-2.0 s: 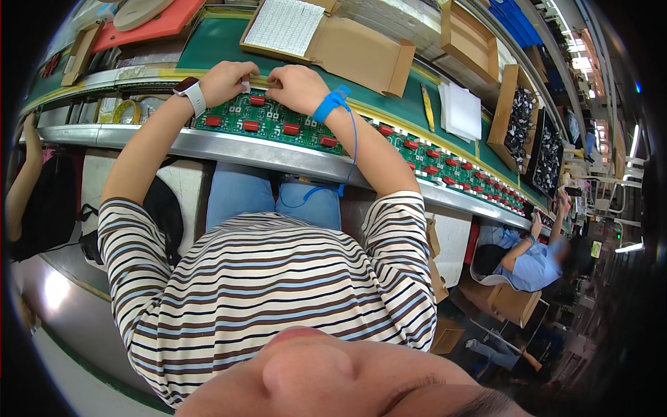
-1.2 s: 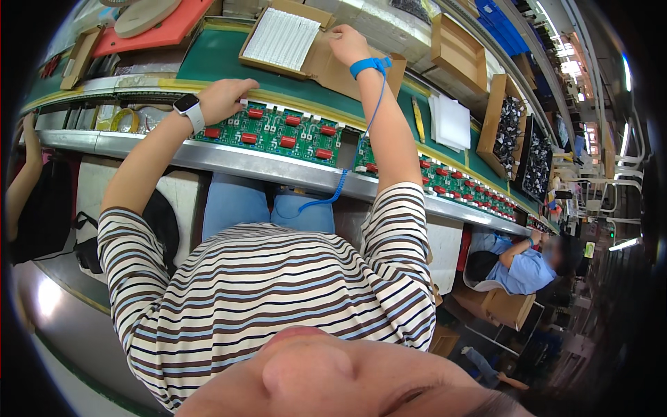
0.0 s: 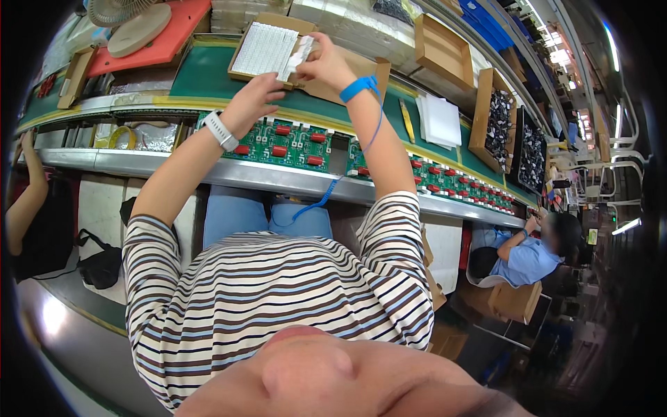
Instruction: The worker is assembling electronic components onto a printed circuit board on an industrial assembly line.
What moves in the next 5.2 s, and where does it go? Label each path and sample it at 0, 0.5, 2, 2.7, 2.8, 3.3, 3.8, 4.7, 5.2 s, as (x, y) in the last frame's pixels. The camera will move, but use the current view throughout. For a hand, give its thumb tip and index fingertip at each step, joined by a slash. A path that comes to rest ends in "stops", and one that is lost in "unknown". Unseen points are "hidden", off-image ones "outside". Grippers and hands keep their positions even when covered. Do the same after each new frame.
bunch of small white connectors: (301, 52) (302, 125) (263, 138) (273, 144) (276, 144) (275, 142) (277, 150) (278, 154) (269, 145)
small white connector: hidden hidden hidden (314, 177) (314, 177) (316, 180) (332, 165) (329, 168) hidden
left hand: (268, 73)/(279, 78) (303, 117)/(306, 125) (265, 133)/(270, 132) (273, 139)/(277, 140) (277, 139)/(281, 140) (277, 137)/(281, 136) (277, 145)/(282, 145) (278, 148)/(282, 147) (276, 140)/(283, 133)
right hand: (297, 68)/(306, 36) (308, 122)/(317, 105) (300, 156)/(297, 152) (299, 148)/(296, 142) (298, 145)/(296, 138) (310, 181)/(314, 172) (329, 163)/(328, 158) (323, 165)/(326, 157) (297, 149)/(296, 139)

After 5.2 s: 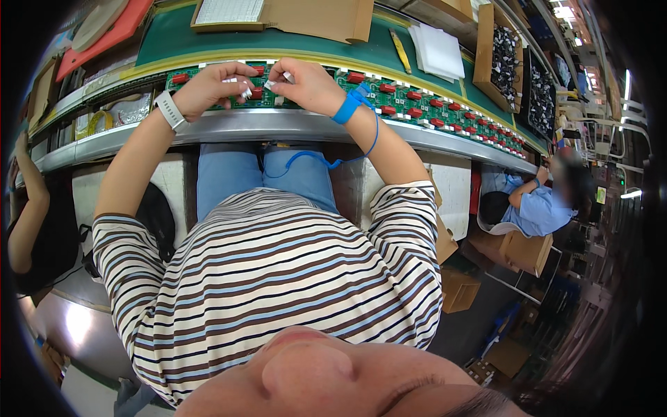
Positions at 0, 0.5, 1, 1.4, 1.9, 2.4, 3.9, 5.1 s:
green circuit board with red capacitors: (196, 84) (196, 84) (196, 84) (196, 84) (196, 84) (213, 88) (244, 88) (244, 88)
green circuit board with red capacitors: (274, 85) (274, 85) (274, 85) (274, 85) (274, 85) (293, 88) (307, 86) (307, 86)
bunch of small white connectors: (242, 91) (236, 95) hidden hidden hidden hidden (228, 88) (221, 76)
left hand: (248, 83)/(256, 76) (234, 98)/(244, 85) (233, 95)/(249, 75) (235, 103)/(253, 79) (214, 90)/(221, 66) (174, 97)/(174, 78) (234, 74)/(245, 73) (226, 81)/(232, 73)
right hand: (272, 89)/(271, 79) (267, 86)/(268, 78) (267, 92)/(270, 87) (266, 98)/(270, 89) (270, 101)/(271, 95) (256, 77)/(252, 75) (275, 100)/(276, 96) (250, 85)/(249, 77)

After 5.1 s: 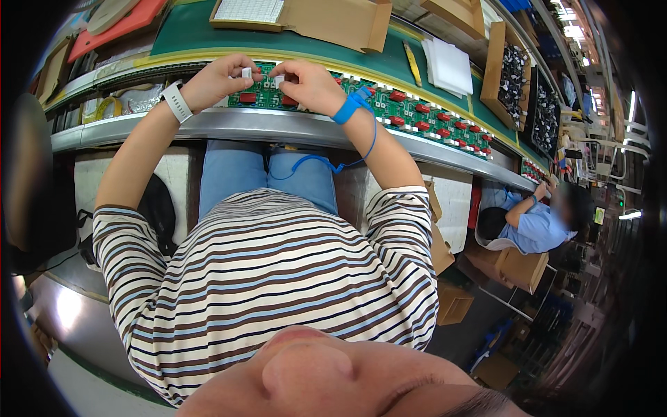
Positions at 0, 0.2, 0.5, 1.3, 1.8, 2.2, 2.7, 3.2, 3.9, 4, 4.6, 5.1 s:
bunch of small white connectors: (246, 73) (256, 79) hidden hidden (233, 67) (221, 67) (214, 75) (221, 92) hidden hidden hidden hidden
pair of white connectors: hidden hidden hidden hidden hidden hidden hidden hidden hidden hidden (272, 6) (234, 30)
left hand: (252, 80)/(258, 71) (258, 83)/(263, 77) (259, 96)/(261, 90) (256, 98)/(258, 94) (242, 74)/(252, 67) (223, 65)/(234, 54) (215, 80)/(225, 69) (222, 94)/(226, 86) (218, 102)/(221, 94) (216, 102)/(220, 95) (217, 97)/(219, 82) (230, 31)/(235, 42)
right hand: (278, 86)/(276, 78) (281, 88)/(286, 81) (286, 90)/(290, 85) (274, 98)/(276, 91) (273, 99)/(273, 92) (272, 101)/(272, 97) (271, 99)/(270, 98) (267, 93)/(265, 89) (281, 3)/(285, 2) (274, 1)/(280, 1) (271, 2)/(274, 8) (233, 33)/(236, 31)

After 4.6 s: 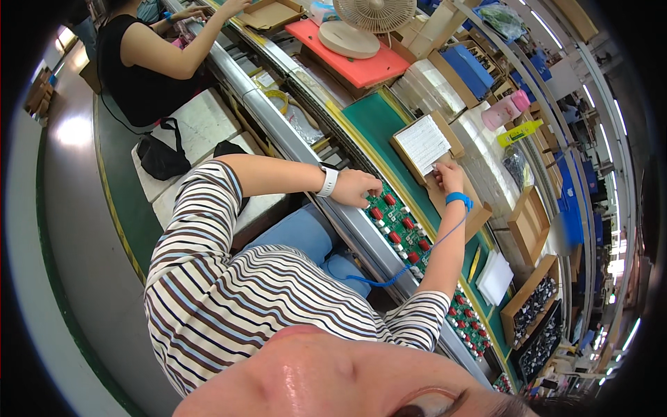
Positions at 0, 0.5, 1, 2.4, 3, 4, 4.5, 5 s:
green circuit board with red capacitors: (387, 210) (387, 210) (387, 210) (387, 210) (387, 210) (403, 219) (445, 268) (464, 294)
green circuit board with red capacitors: (415, 250) (415, 250) (415, 250) (415, 250) (415, 250) (430, 255) (461, 296) (479, 313)
pair of white connectors: (435, 167) (412, 173) (414, 182) (402, 198) hidden hidden hidden hidden
left hand: (364, 203)/(374, 195) (410, 172)/(405, 181) (391, 174)/(395, 169) (383, 182)/(387, 178) (373, 185)/(383, 176) (371, 193)/(384, 182) (344, 159)/(354, 140) (356, 174)/(366, 148)
right hand: (436, 164)/(435, 169) (410, 175)/(411, 174) (411, 186)/(414, 178) (400, 198)/(403, 199) (399, 197)/(403, 198) (348, 209)/(363, 207) (414, 242)/(420, 251) (437, 251)/(445, 254)

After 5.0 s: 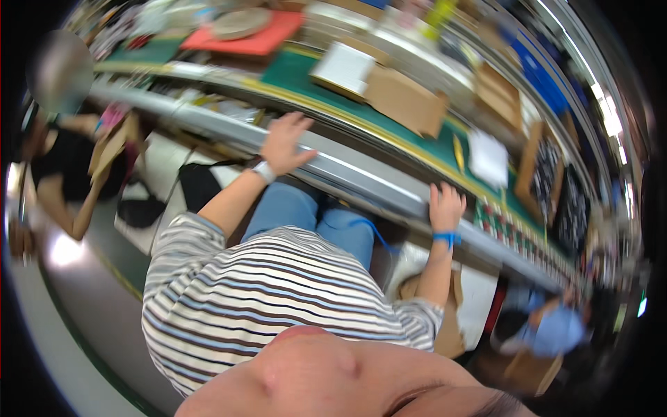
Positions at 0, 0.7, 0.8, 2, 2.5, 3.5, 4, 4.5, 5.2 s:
green circuit board with red capacitors: (121, 79) (121, 79) (121, 79) (131, 84) (158, 90) (278, 129) (295, 135) stops
short strip of white connectors: hidden hidden hidden hidden hidden (357, 85) (307, 129) (317, 148) (313, 153)
left hand: (309, 152)/(304, 120) (280, 147)/(276, 116) (269, 139)/(265, 111) (140, 99)/(133, 95) (169, 105)/(161, 104) (289, 140)/(287, 140) (304, 130)/(302, 133) (282, 140)/(286, 136) (282, 143)/(286, 142)
right hand: (431, 185)/(439, 183) (391, 186)/(398, 182) (392, 187)/(398, 183) (399, 195)/(400, 197) (374, 105)/(376, 99) (357, 87)/(360, 88) (311, 135)/(307, 118) (309, 155)/(317, 146) (313, 155)/(316, 150)

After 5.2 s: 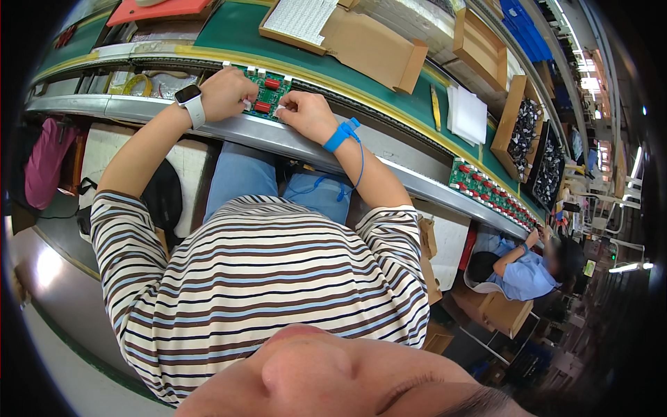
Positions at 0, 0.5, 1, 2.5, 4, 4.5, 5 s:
left hand: (242, 102)/(246, 100) (240, 102)/(245, 99) (246, 99)/(251, 99) (232, 72)/(222, 62) (108, 249)/(97, 252) (135, 244)/(116, 243) (132, 237)/(119, 234)
right hand: (279, 113)/(282, 106) (277, 114)/(281, 107) (278, 118)/(282, 111) (266, 138)/(272, 127) (396, 154)/(409, 145) (381, 153)/(388, 143) (364, 153)/(370, 145)

